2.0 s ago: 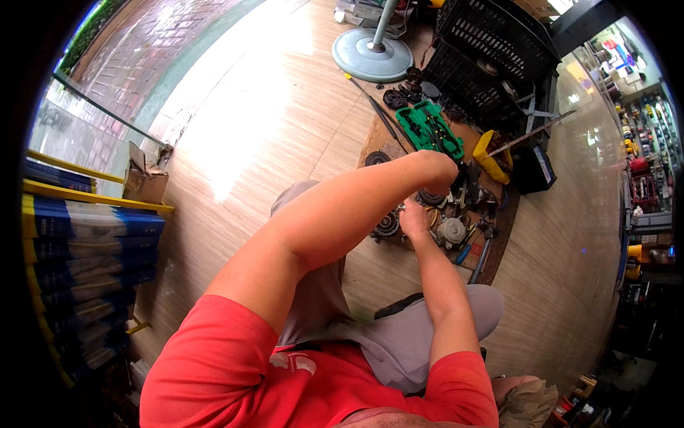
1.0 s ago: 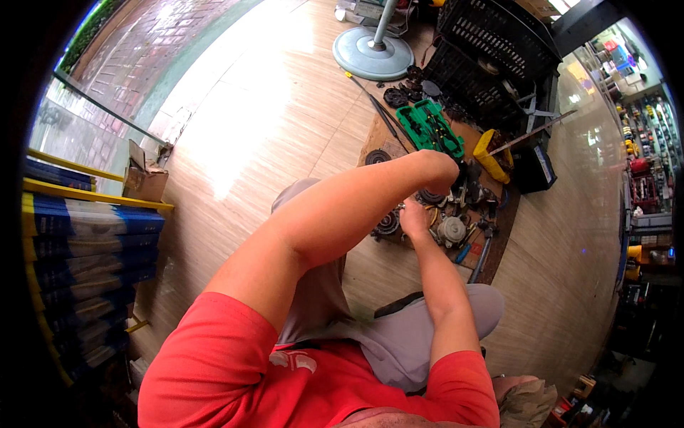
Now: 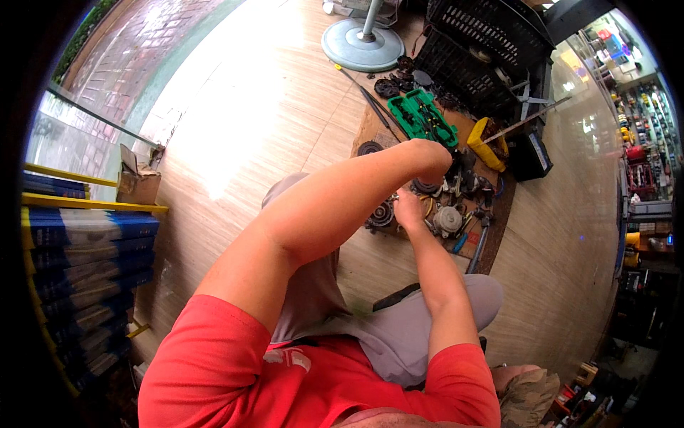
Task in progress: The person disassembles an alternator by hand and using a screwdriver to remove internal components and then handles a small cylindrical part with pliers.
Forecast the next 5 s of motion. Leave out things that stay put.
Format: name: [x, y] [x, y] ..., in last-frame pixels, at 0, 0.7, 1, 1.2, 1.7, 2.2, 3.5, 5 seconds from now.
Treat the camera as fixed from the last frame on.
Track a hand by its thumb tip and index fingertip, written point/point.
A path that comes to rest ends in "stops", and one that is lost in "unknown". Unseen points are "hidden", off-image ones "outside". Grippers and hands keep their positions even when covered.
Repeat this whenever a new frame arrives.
right hand: [398, 199]/[399, 197] [398, 199]/[400, 197] [398, 198]/[400, 196] [397, 198]/[400, 195] [398, 198]/[400, 195] [404, 197]/[408, 197] [405, 212]/[408, 207] [407, 215]/[404, 211]

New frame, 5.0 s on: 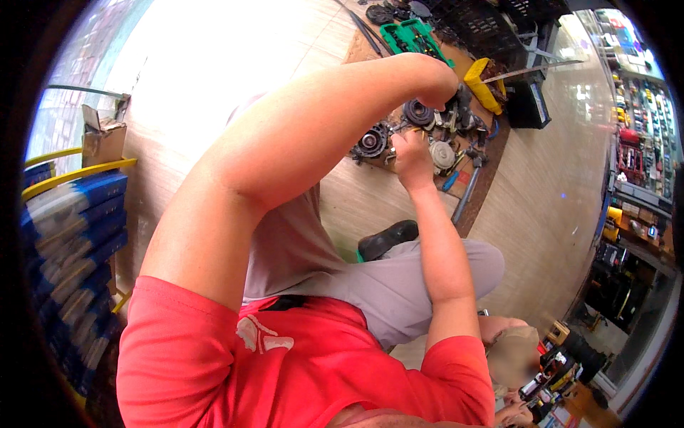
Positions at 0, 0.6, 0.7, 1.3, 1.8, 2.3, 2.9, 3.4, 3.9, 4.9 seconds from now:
right hand: [401, 146]/[398, 142] [401, 130]/[399, 138] [409, 128]/[404, 134] [388, 143]/[391, 138] [387, 149]/[387, 132] [382, 158]/[396, 138] [404, 128]/[401, 139] [392, 141]/[400, 136] [387, 138]/[386, 130] [384, 152]/[399, 140]

